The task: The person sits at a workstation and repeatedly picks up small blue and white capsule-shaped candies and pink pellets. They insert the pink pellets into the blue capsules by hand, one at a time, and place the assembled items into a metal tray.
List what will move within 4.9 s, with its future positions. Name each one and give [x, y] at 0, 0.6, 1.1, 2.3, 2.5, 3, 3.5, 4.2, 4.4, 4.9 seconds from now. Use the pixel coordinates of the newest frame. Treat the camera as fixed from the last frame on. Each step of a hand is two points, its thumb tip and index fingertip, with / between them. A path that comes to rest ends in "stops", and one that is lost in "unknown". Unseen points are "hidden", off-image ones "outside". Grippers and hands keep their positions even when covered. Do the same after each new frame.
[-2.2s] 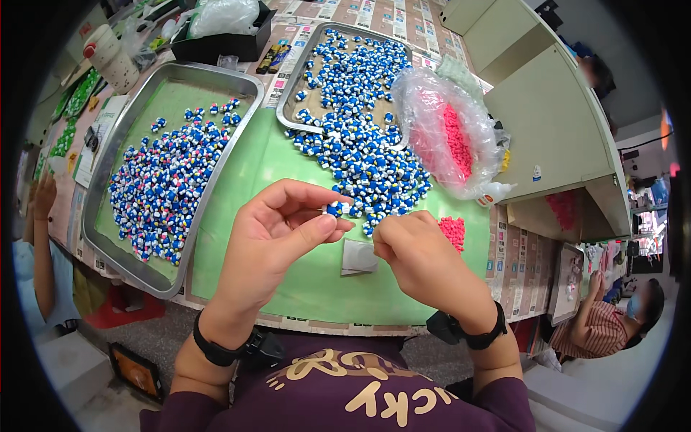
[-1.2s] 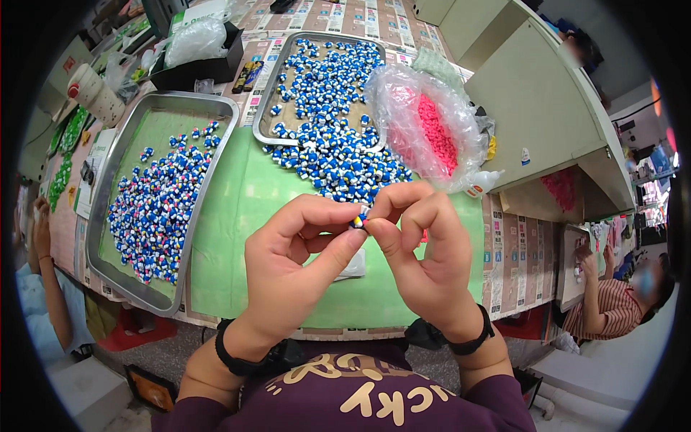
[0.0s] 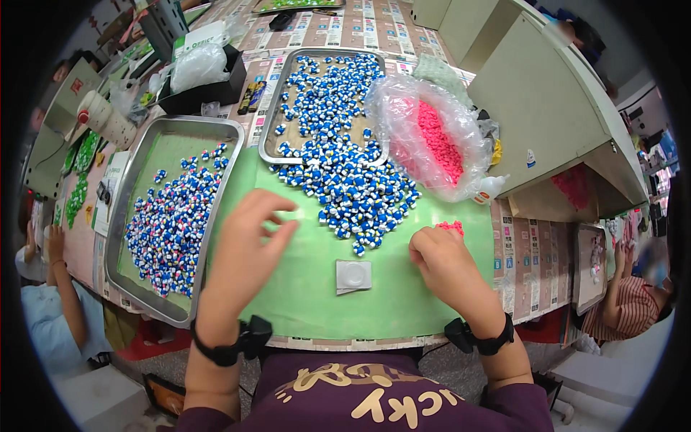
blue and white capsule: hidden [302, 208] [291, 222] hidden hidden [317, 228] [318, 232] [346, 235] [345, 240] [180, 216]
pink pellet: hidden hidden hidden [369, 255] [371, 256] [365, 260] [360, 264] [350, 240] hidden hidden
left hand: [288, 225]/[287, 205] [303, 216]/[314, 202] [291, 225]/[296, 209] [360, 258]/[362, 248] [358, 258]/[362, 251] [312, 239]/[320, 211] [312, 241]/[315, 211] [331, 243]/[342, 225] [338, 254]/[340, 232] [179, 222]/[178, 209]
right hand: [422, 254]/[420, 256] [418, 258]/[419, 257] [420, 258]/[418, 258] [380, 262]/[405, 257] [378, 255]/[404, 249] [378, 265]/[371, 264] [379, 261]/[378, 259] [361, 241]/[380, 249] [353, 242]/[385, 237] [440, 229]/[442, 225]

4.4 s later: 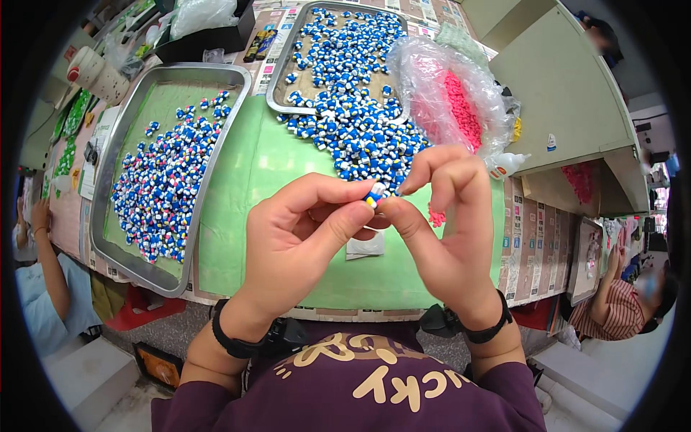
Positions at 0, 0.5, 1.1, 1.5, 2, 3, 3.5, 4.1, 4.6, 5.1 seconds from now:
blue and white capsule: [374, 198] [173, 168] hidden hidden hidden hidden hidden hidden hidden hidden
blue and white capsule: hidden hidden hidden [335, 172] [327, 176] [305, 188] [360, 196] [371, 190] [371, 197] [376, 193]
pink pellet: hidden hidden hidden [426, 193] [410, 220] [392, 223] [384, 224] [392, 205] [380, 199] [382, 199]
left hand: [366, 214]/[369, 188] [171, 174]/[171, 160] [340, 178]/[342, 160] [336, 182]/[333, 172] [393, 217]/[402, 211] [311, 205]/[321, 163] [354, 216]/[355, 175] [349, 184]/[375, 174] [347, 180]/[369, 177] [367, 211]/[369, 174]
right hand: [383, 201]/[424, 198] [458, 198]/[462, 194] [433, 200]/[431, 196] [431, 193]/[451, 189] [416, 210]/[453, 221] [396, 237]/[394, 239] [393, 224]/[421, 231] [399, 205]/[430, 224] [389, 205]/[414, 222] [388, 206]/[413, 220]

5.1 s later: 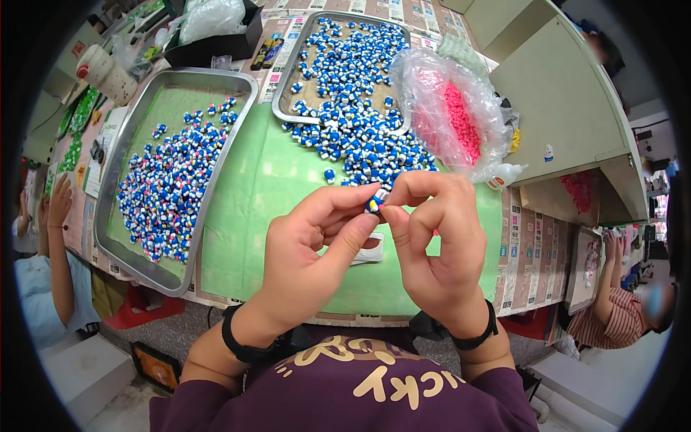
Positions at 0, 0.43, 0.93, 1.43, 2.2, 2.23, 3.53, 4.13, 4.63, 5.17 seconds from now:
blue and white capsule: [376, 202] [358, 217] hidden hidden hidden hidden hidden hidden hidden hidden
blue and white capsule: [329, 176] [329, 176] [329, 176] [335, 178] hidden hidden [371, 203] [369, 223] hidden hidden
pink pellet: [381, 207] [350, 224] hidden hidden hidden hidden hidden hidden hidden hidden
pink pellet: hidden hidden hidden hidden [399, 233] [399, 233] [383, 212] [365, 228] hidden hidden
left hand: [367, 218]/[369, 183] [349, 227]/[349, 197] [147, 191]/[136, 168] [327, 187]/[333, 173] [384, 232]/[393, 229] [385, 232]/[394, 228] [367, 225]/[357, 191] [351, 230]/[351, 215] [178, 189]/[168, 173] [346, 197]/[347, 179]
right hand: [387, 214]/[410, 228] [401, 224]/[441, 212] [446, 208]/[450, 205] [438, 204]/[440, 204] [413, 235]/[427, 244] [411, 236]/[426, 243] [393, 217]/[416, 222] [394, 219]/[432, 213] [444, 213]/[448, 211] [435, 213]/[435, 213]

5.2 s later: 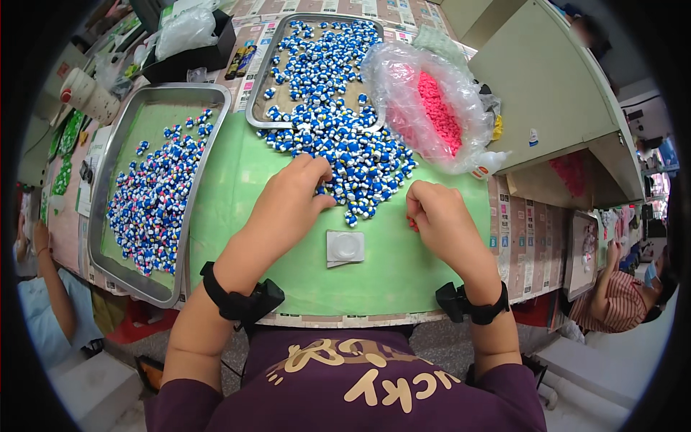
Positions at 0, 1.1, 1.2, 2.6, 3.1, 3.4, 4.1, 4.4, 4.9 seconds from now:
blue and white capsule: [322, 188] hidden hidden [351, 218] [132, 202] hidden hidden hidden hidden
pink pellet: hidden [379, 232] [378, 230] [355, 224] hidden hidden hidden hidden hidden
left hand: [326, 198]/[325, 181] [364, 230]/[376, 222] [355, 227]/[368, 213] [347, 238]/[340, 220] [141, 202]/[131, 196] [229, 185]/[220, 169] [321, 184]/[326, 171] [304, 176]/[317, 166] [355, 216]/[369, 214]
right hand: [418, 208]/[417, 208] [385, 238]/[402, 241] [387, 238]/[402, 239] [359, 223]/[396, 216] [439, 198]/[442, 193] [433, 193]/[435, 191] [433, 191]/[434, 188] [413, 192]/[429, 192] [372, 219]/[397, 221]

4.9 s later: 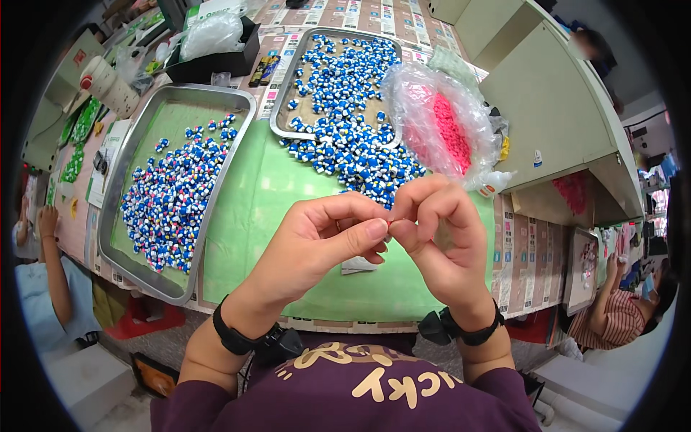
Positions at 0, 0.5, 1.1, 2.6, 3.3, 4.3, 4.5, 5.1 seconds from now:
blue and white capsule: hidden hidden [326, 214] [279, 196] hidden hidden hidden hidden
left hand: [378, 225]/[390, 224] [365, 233]/[375, 234] [319, 213]/[328, 200] [277, 210]/[270, 201] [309, 208]/[312, 184] [333, 206]/[337, 196] [321, 209]/[327, 194] [389, 236]/[400, 234]
right hand: [392, 228]/[416, 231] [396, 244]/[406, 243] [391, 248]/[388, 248] [433, 202]/[462, 199] [425, 235]/[426, 234] [418, 234]/[419, 230] [419, 233]/[415, 230] [402, 248]/[422, 245]

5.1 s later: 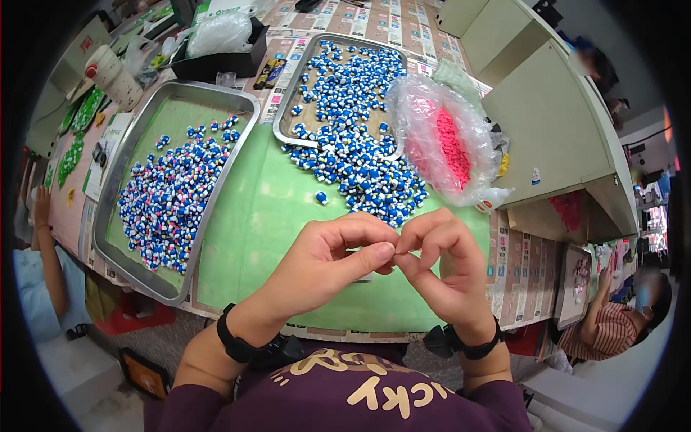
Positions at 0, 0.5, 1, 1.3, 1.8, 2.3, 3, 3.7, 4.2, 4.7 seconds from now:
blue and white capsule: hidden hidden [318, 215] [350, 221] [374, 229] [211, 197] hidden hidden hidden hidden
blue and white capsule: [321, 198] [321, 198] [321, 198] [321, 198] [321, 198] [321, 198] [323, 201] [339, 216] [357, 232] [325, 221]
pink pellet: [394, 257] [386, 254] [380, 253] [377, 252] [379, 235] hidden hidden hidden hidden hidden
pink pellet: hidden hidden hidden hidden hidden hidden [414, 242] [401, 252] [389, 251] hidden
left hand: [388, 250]/[399, 247] [374, 246]/[385, 241] [313, 227]/[321, 199] [343, 236]/[343, 207] [370, 250]/[369, 228] [212, 202]/[206, 192] [319, 209]/[327, 198] [387, 252]/[397, 247] [359, 243]/[374, 227] [330, 235]/[330, 204]
right hand: [400, 262]/[421, 259] [395, 257]/[411, 263] [385, 266]/[381, 267] [385, 255]/[410, 260] [382, 238]/[416, 251] [431, 232]/[439, 230] [430, 246]/[429, 244] [404, 251]/[419, 260] [398, 256]/[403, 255] [386, 256]/[385, 256]

